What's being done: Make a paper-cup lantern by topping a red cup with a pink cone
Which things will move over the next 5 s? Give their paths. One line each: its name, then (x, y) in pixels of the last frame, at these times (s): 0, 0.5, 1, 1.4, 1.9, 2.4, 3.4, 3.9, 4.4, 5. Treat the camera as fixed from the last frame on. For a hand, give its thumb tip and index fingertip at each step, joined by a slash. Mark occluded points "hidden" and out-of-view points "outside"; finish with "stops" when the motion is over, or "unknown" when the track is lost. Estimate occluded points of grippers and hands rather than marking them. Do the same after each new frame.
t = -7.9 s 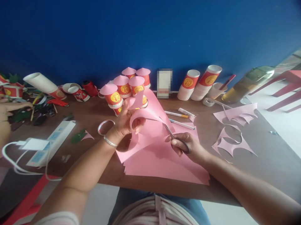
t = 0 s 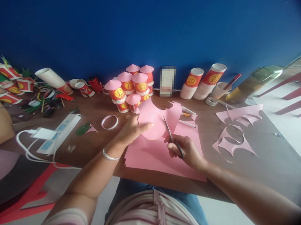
pink paper sheet with round cutouts: hidden (169, 117) (169, 118) (169, 119) (168, 119) (172, 117) (176, 121) hidden hidden (178, 128)

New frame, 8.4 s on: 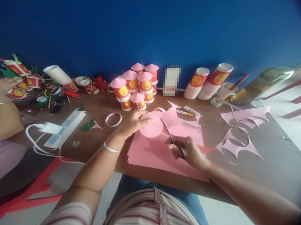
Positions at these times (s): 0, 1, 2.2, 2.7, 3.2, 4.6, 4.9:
pink paper circle: (151, 125) (151, 125) (151, 125) (152, 126) (152, 126) (147, 119) (149, 121)
pink paper sheet with round cutouts: (180, 126) (179, 126) (183, 126) (187, 125) (187, 125) (178, 121) (181, 123)
left hand: (155, 121)/(151, 123) (155, 120)/(150, 123) (156, 120)/(150, 123) (156, 122)/(151, 124) (156, 121)/(154, 122) (153, 113)/(154, 113) (153, 116)/(151, 117)
right hand: (166, 145)/(168, 150) (166, 144)/(168, 149) (166, 144)/(168, 148) (165, 144)/(166, 147) (166, 144)/(167, 148) (165, 155)/(167, 151) (167, 155)/(169, 149)

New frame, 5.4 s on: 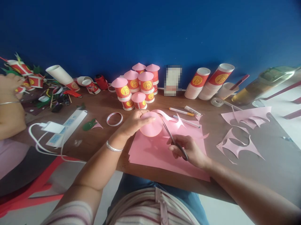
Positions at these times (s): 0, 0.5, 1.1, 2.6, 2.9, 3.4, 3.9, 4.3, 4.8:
pink paper circle: (151, 124) (155, 130) (156, 131) (154, 130) (153, 129) (153, 128) (153, 128) (155, 125) (157, 127)
left hand: (157, 119)/(155, 121) (162, 125)/(159, 127) (163, 126)/(159, 129) (161, 126)/(157, 127) (160, 126)/(155, 126) (160, 125)/(154, 125) (159, 126)/(154, 125) (160, 120)/(156, 122) (163, 122)/(162, 122)
right hand: (166, 149)/(169, 147) (167, 146)/(170, 145) (168, 144)/(173, 149) (169, 145)/(170, 148) (169, 145)/(170, 149) (169, 144)/(170, 149) (168, 144)/(170, 150) (169, 143)/(169, 144) (167, 145)/(169, 144)

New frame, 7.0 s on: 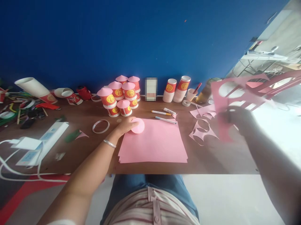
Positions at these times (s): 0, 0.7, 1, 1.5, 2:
scissors: hidden (190, 122) (166, 110) (163, 113) (161, 116)
pink paper circle: (137, 126) (139, 120) (146, 110) (151, 116) (150, 119)
left hand: (140, 123)/(138, 124) (142, 118)/(137, 121) (145, 111)/(146, 111) (146, 115)/(150, 111) unknown

